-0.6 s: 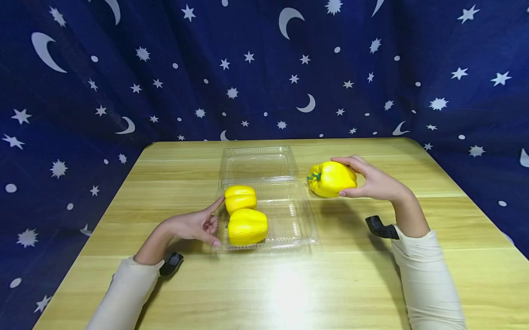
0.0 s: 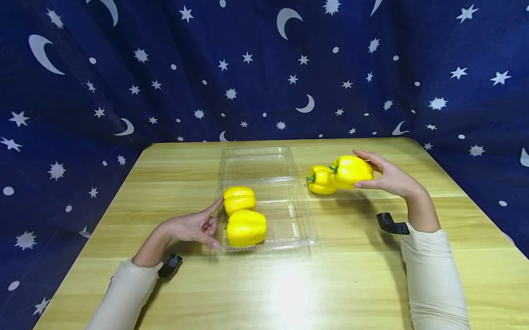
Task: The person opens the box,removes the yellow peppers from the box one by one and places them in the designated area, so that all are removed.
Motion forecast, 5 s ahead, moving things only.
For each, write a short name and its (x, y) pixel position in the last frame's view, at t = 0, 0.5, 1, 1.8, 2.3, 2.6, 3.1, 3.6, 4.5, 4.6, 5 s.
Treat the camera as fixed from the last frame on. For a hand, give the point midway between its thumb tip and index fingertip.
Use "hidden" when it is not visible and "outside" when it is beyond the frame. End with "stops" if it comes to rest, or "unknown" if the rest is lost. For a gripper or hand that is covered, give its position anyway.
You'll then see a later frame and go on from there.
yellow bell pepper: (351, 172) (364, 171) (364, 174) (360, 177) (358, 176) (358, 177) (359, 177) (360, 178) (356, 178) stops
right hand: (362, 168) (377, 169) (375, 171) (371, 174) (370, 173) (370, 173) (371, 173) (372, 171) (359, 166) (350, 167) (304, 176)

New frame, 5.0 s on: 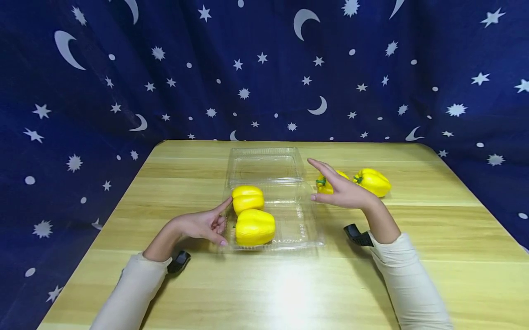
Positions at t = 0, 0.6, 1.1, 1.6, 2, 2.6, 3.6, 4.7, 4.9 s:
yellow bell pepper: (255, 227) (255, 227) (255, 227) (255, 227) (255, 228) (256, 227) (264, 225) (296, 207) (303, 206)
right hand: (316, 178) (274, 202) (259, 223) (257, 225) (259, 224) (263, 223) (271, 224) (305, 206) (313, 204)

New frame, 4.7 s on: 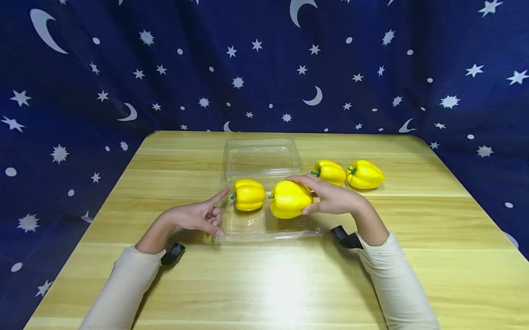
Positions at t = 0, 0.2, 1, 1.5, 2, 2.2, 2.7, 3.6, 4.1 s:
yellow bell pepper: (291, 199) (298, 198) (328, 191) (335, 194) (334, 199) stops
right hand: (301, 198) (308, 196) (338, 190) (344, 192) (345, 198) stops

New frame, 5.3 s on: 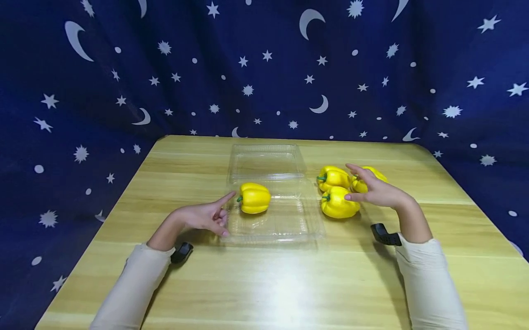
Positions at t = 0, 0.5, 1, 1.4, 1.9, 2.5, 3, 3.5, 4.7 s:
yellow bell pepper: (255, 198) (255, 198) (255, 198) (255, 198) (251, 203) (252, 204) (258, 197) (274, 190) (343, 178)
right hand: (353, 180) (302, 160) (266, 182) (261, 188) (258, 199) (257, 204) (263, 197) (280, 189) (352, 178)

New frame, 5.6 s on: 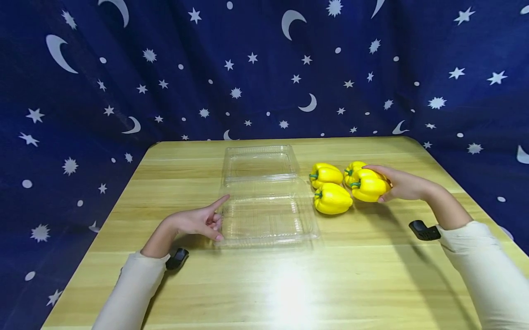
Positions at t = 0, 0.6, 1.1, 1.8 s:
yellow bell pepper: (369, 185) (369, 192) (370, 195) (370, 197)
right hand: (379, 186) (380, 193) (380, 196) (379, 198)

